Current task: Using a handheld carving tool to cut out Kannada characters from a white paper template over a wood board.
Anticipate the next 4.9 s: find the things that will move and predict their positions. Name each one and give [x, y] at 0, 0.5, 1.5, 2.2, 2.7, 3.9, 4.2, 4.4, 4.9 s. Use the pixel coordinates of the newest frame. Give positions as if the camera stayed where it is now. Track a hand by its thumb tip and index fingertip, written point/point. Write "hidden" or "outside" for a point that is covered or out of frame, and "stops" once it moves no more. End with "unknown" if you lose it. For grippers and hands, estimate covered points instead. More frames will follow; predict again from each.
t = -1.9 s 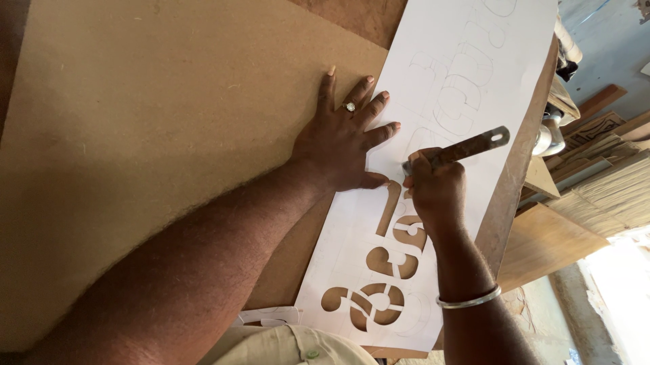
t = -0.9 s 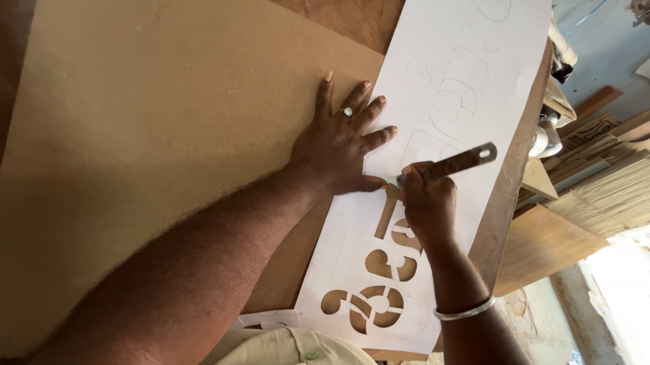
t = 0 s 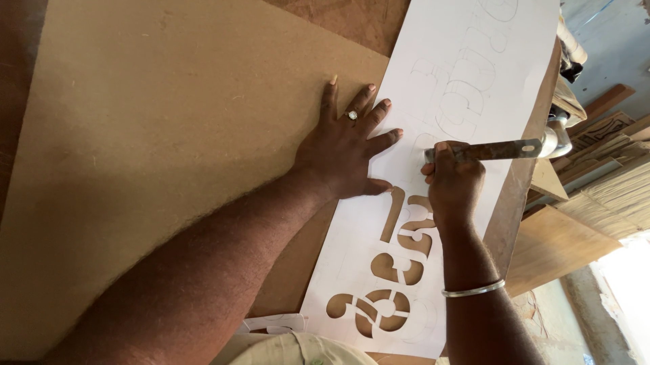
flat metal carving knife: [485, 151] [485, 144] [477, 149] [474, 153] [473, 177] [477, 189] [476, 195] [476, 194] [473, 190]
right hand: [441, 146]/[432, 153] [441, 144]/[432, 153] [434, 153]/[426, 163] [431, 160]/[425, 170] [432, 173]/[424, 178] [433, 179]/[422, 184] stops

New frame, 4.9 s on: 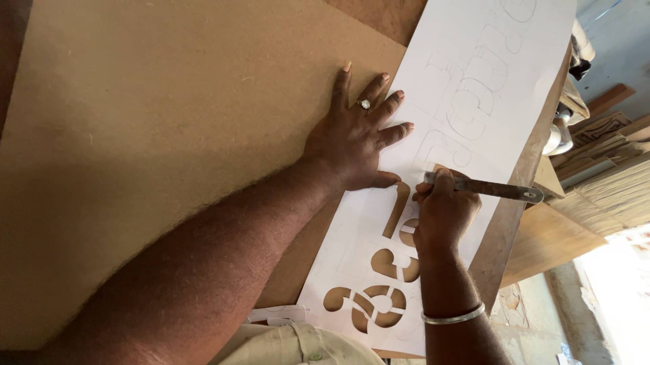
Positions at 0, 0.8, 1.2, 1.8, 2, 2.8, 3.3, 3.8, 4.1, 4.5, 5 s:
flat metal carving knife: [484, 188] [485, 186] [485, 185] [484, 183] [484, 183] [478, 183] [489, 191] [504, 204] [512, 226] [507, 228] [431, 229]
white paper lettering template: [442, 170] [442, 170] [442, 170] [442, 170] [442, 170] [442, 170] [442, 170] [442, 170] [442, 170] [441, 165] [438, 143]
left hand: [398, 188]/[408, 125] [398, 190]/[407, 127] [398, 190]/[408, 127] [401, 190]/[408, 126] [401, 189]/[408, 128] [400, 187]/[408, 126] [399, 188]/[409, 127] [396, 195]/[411, 124] [392, 198]/[411, 126] [388, 183]/[413, 113] [412, 102]/[426, 53]
right hand: [443, 175]/[432, 174] [442, 175]/[433, 173] [440, 175]/[430, 175] [440, 177]/[430, 177] [439, 179]/[430, 177] [435, 181]/[425, 183] [443, 179]/[435, 181] [463, 185]/[465, 174] [485, 202]/[486, 192] [479, 203]/[479, 195] [399, 203]/[402, 192]

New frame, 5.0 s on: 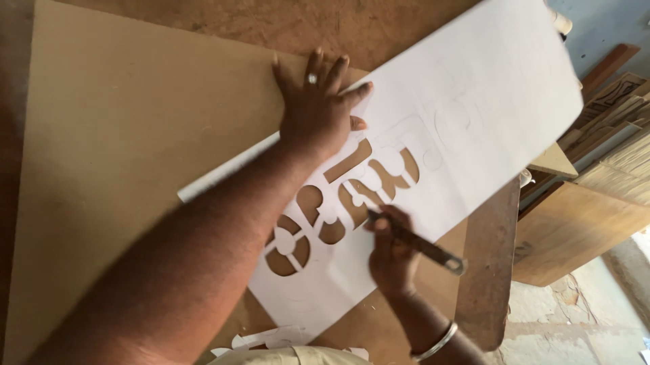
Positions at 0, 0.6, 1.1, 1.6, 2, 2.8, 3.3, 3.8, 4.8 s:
flat metal carving knife: [415, 241] [438, 158] [426, 149] [418, 139] [416, 140] [464, 152] [434, 152] [449, 153] [428, 183]
white paper lettering template: [401, 159] [391, 191] [384, 191] [384, 191] [384, 191] [384, 191] [384, 191] [381, 193] [371, 195]
left hand: [366, 129]/[368, 85] [370, 163]/[382, 128] [371, 166]/[379, 128] [370, 168]/[380, 130] [370, 166]/[379, 129] [370, 168]/[378, 124] [372, 172]/[377, 124] [381, 179]/[377, 124] [389, 166]/[387, 111]
right hand: [380, 222]/[382, 210] [402, 163]/[397, 162] [391, 157]/[387, 159] [385, 155]/[386, 165] [385, 162]/[388, 173] [426, 161]/[420, 165] [400, 166]/[398, 169] [409, 159]/[407, 166] [416, 178]/[409, 178]

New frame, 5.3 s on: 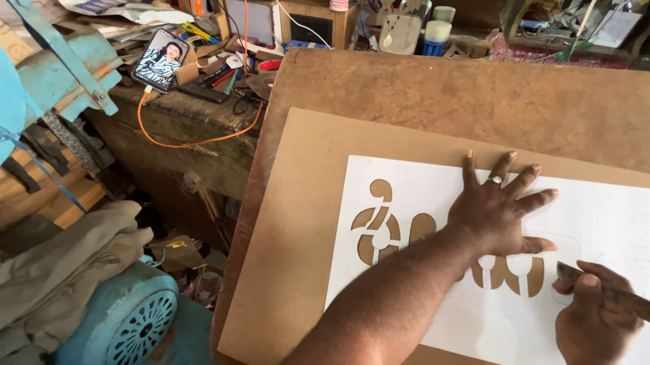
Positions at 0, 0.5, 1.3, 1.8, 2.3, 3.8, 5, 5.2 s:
flat metal carving knife: [609, 291] [607, 295] [634, 315] [645, 321] [640, 284] [579, 229] [605, 241] outside
left hand: [552, 253]/[552, 190] [551, 256]/[553, 193] [540, 263]/[558, 202] [545, 263]/[556, 203] [541, 248]/[557, 204] [540, 244]/[551, 202] [542, 242]/[550, 200] [544, 259]/[551, 201]
right hand: [587, 278]/[579, 279] [580, 281]/[574, 282] [575, 283]/[570, 277] [585, 286]/[574, 278] [584, 264]/[574, 262] [548, 244]/[546, 244] [556, 250]/[554, 251] [589, 250]/[582, 254]

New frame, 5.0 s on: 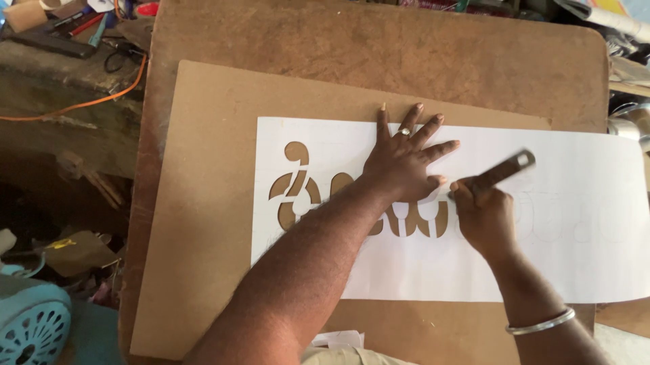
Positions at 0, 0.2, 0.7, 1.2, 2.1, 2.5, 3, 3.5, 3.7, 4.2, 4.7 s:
flat metal carving knife: [494, 175] [526, 181] [517, 177] [510, 178] [507, 174] [513, 175] [512, 179] [535, 171] [533, 168] [529, 166] [519, 159]
left hand: [447, 182]/[454, 142] [448, 196]/[455, 143] stops
right hand: [457, 187]/[456, 189] [482, 184]/[477, 189] [478, 186]/[476, 190] [472, 187]/[471, 190] [469, 188]/[470, 192] [472, 188]/[471, 195] [472, 192]/[473, 199] [493, 180]/[490, 187] [490, 179]/[486, 184] [486, 176]/[485, 182] [480, 175]/[482, 178]

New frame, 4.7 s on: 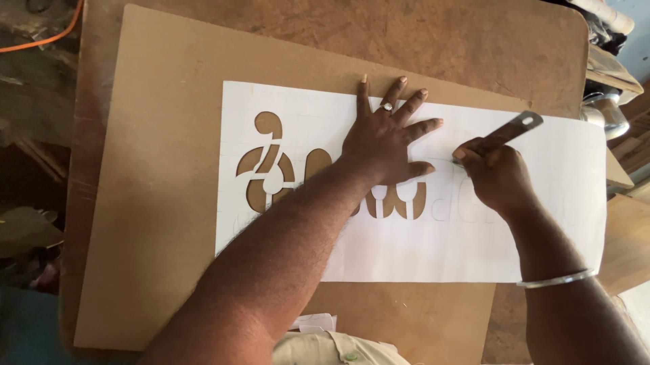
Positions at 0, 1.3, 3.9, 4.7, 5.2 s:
flat metal carving knife: [499, 138] [505, 146] outside [499, 121] [493, 112]
white paper lettering template: [414, 189] [414, 189] [501, 87] [456, 162] [456, 162]
left hand: [432, 173]/[436, 121] [432, 172]/[436, 119] [417, 183]/[420, 133] [427, 178]/[423, 133] [426, 177]/[423, 131]
right hand: [460, 153]/[462, 157] [465, 159]/[463, 167] outside [462, 126]/[455, 130] [458, 119]/[454, 125]

